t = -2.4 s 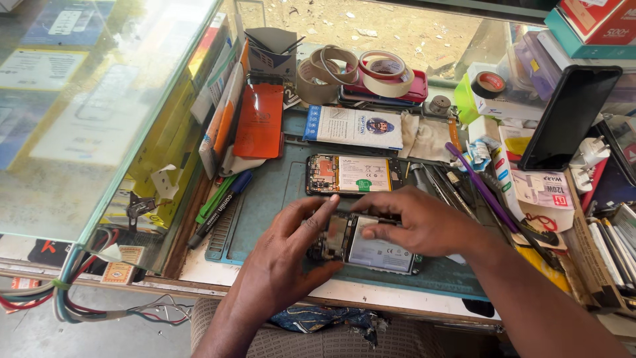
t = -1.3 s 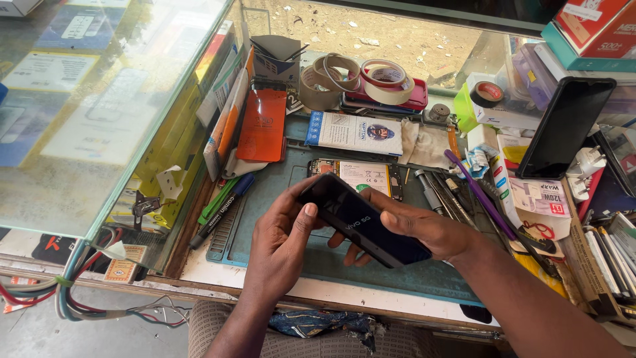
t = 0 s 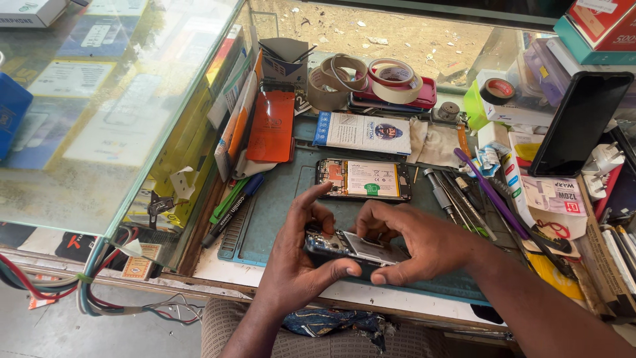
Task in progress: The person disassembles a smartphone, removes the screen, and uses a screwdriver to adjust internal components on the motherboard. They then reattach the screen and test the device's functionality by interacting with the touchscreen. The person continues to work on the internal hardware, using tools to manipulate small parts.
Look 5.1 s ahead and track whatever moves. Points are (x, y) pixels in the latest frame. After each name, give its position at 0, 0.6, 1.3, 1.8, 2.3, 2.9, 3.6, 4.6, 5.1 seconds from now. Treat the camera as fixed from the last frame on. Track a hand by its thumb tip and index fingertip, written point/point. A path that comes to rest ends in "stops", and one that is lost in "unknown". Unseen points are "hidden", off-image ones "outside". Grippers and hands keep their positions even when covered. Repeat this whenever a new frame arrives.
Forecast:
black Vivo 5G smartphone: (358, 253) (359, 251) (353, 234) (351, 236) (352, 234) (349, 234) (350, 237) stops
left hand: (362, 276)/(327, 184) (357, 262)/(328, 186) (327, 228)/(283, 168) (307, 228)/(281, 178) (306, 228)/(279, 179) (334, 246)/(292, 179) (333, 245)/(297, 189) (327, 233)/(307, 200) (329, 232)/(319, 202)
right hand: (375, 285)/(360, 238) (381, 271)/(367, 244) (369, 233)/(360, 220) (364, 233)/(355, 219) (365, 235)/(360, 208) (368, 230)/(355, 209) (368, 234)/(363, 214) (378, 228)/(376, 219) (386, 225)/(377, 217)

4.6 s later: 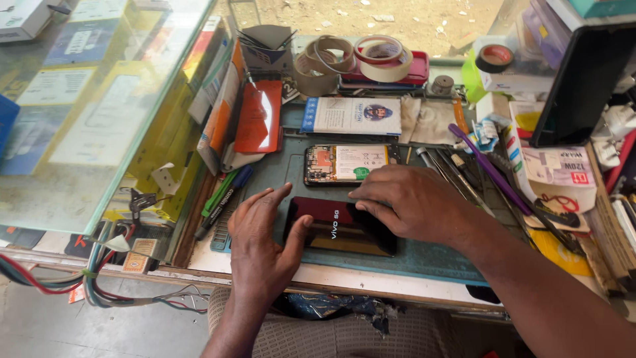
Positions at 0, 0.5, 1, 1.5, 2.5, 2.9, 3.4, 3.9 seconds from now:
left hand: (308, 219)/(286, 187) (308, 218)/(296, 188) (336, 134)/(330, 121) (335, 115)/(331, 101) (327, 134)/(318, 130) (324, 131)/(323, 128) (328, 150)/(317, 139) (341, 167)/(320, 143)
right hand: (361, 210)/(360, 201) (368, 207)/(359, 199) (386, 174)/(373, 171) (392, 164)/(383, 155) (376, 182)/(381, 177) (381, 171)/(394, 172) (377, 186)/(370, 178) (369, 188)/(351, 152)

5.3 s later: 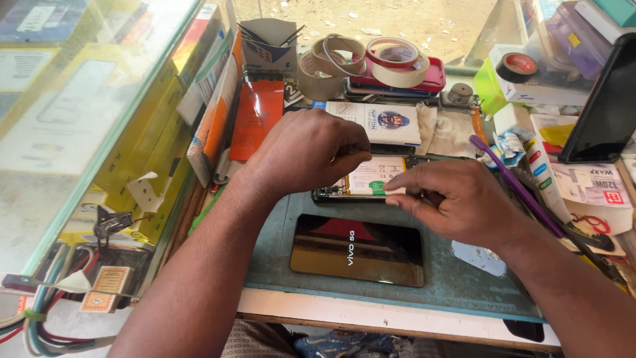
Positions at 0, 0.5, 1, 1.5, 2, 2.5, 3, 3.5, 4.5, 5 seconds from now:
black Vivo 5G smartphone: (357, 250) (357, 250) (357, 250) (357, 250) (357, 250) (357, 250) (357, 250) (357, 250) (357, 250) (337, 243)
left hand: (364, 157)/(358, 150) (352, 134)/(373, 121) (348, 136)/(386, 105) (350, 140)/(393, 100) (373, 165)/(359, 154) (371, 152)/(347, 154) (363, 156)/(354, 148) (357, 151)/(350, 145) (346, 144)/(341, 141) (343, 144)/(338, 140)
right hand: (395, 204)/(391, 187) (399, 197)/(395, 178) (398, 199)/(394, 180) (400, 199)/(394, 179) (400, 200)/(390, 170) (398, 201)/(386, 170) (401, 202)/(389, 189) (390, 264)/(385, 250) (427, 274)/(436, 230) (390, 316)/(348, 245)

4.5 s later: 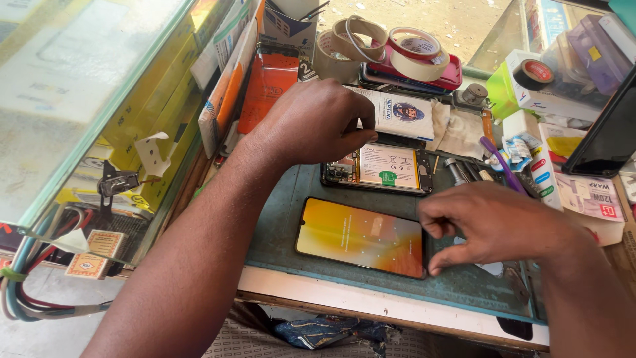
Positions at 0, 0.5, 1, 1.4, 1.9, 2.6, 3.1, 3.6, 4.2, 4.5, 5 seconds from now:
black Vivo 5G smartphone: (361, 238) (344, 234) stops
left hand: (366, 135)/(360, 131) (362, 134)/(357, 129) (359, 129)/(354, 124) (356, 115)/(349, 112) (352, 120)/(348, 114) (326, 136)/(321, 122) (345, 143)/(334, 131) (353, 138)/(349, 132) (361, 147)/(346, 138) (361, 141)/(349, 135) (359, 140)/(352, 132)
right hand: (430, 274)/(444, 232) (395, 312)/(359, 237) (407, 318)/(374, 265) (392, 295)/(360, 234) (388, 249)/(364, 190) (395, 215)/(388, 180) (399, 211)/(393, 178) (399, 205)/(395, 175) (409, 194)/(397, 175) (406, 209)/(390, 174) (422, 208)/(382, 158)

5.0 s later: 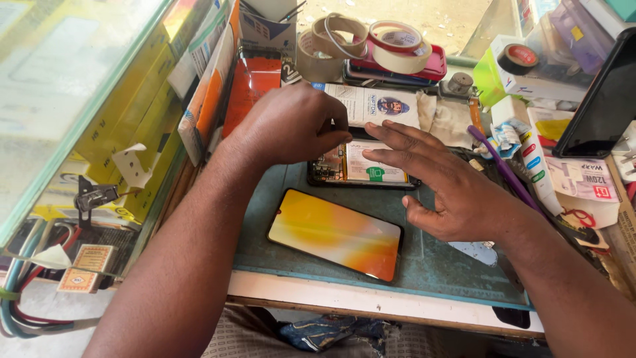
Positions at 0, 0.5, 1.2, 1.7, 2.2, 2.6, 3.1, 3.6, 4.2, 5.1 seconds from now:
right hand: (411, 201)/(366, 153) (397, 212)/(366, 156) (400, 224)/(364, 159) (398, 232)/(359, 164) (398, 231)/(360, 163) (398, 224)/(358, 167) (393, 229)/(359, 201) (393, 232)/(358, 201) (394, 239)/(361, 206) (393, 240)/(366, 198)

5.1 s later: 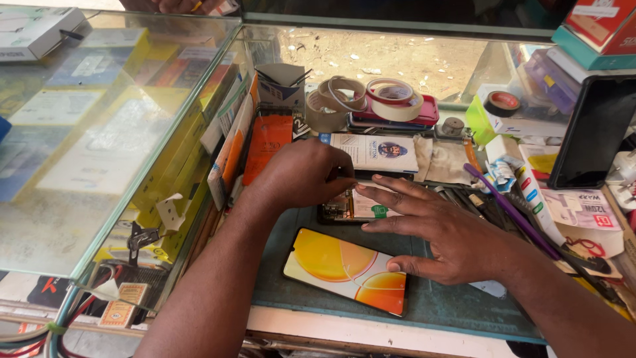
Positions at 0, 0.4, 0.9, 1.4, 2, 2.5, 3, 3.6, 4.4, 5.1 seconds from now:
white and blue Nafton box: (369, 152) (369, 152) (369, 152) (369, 152) (369, 152) (369, 152) (369, 152) (370, 157) (367, 138) (363, 153)
left hand: (346, 185)/(343, 178) (366, 190)/(358, 183) (348, 189)/(344, 181) (348, 189)/(343, 182) (343, 178)/(347, 173) (340, 187)/(342, 181) (330, 165)/(335, 154) (327, 180)/(319, 155) (324, 158)/(317, 137) (333, 163)/(320, 142)
right hand: (395, 268)/(367, 231) (390, 269)/(363, 228) (392, 264)/(365, 244) (392, 263)/(370, 248) (401, 222)/(383, 199) (406, 213)/(387, 193) (408, 204)/(401, 186) (417, 188)/(420, 161) (417, 185)/(418, 153) (404, 210)/(393, 187)

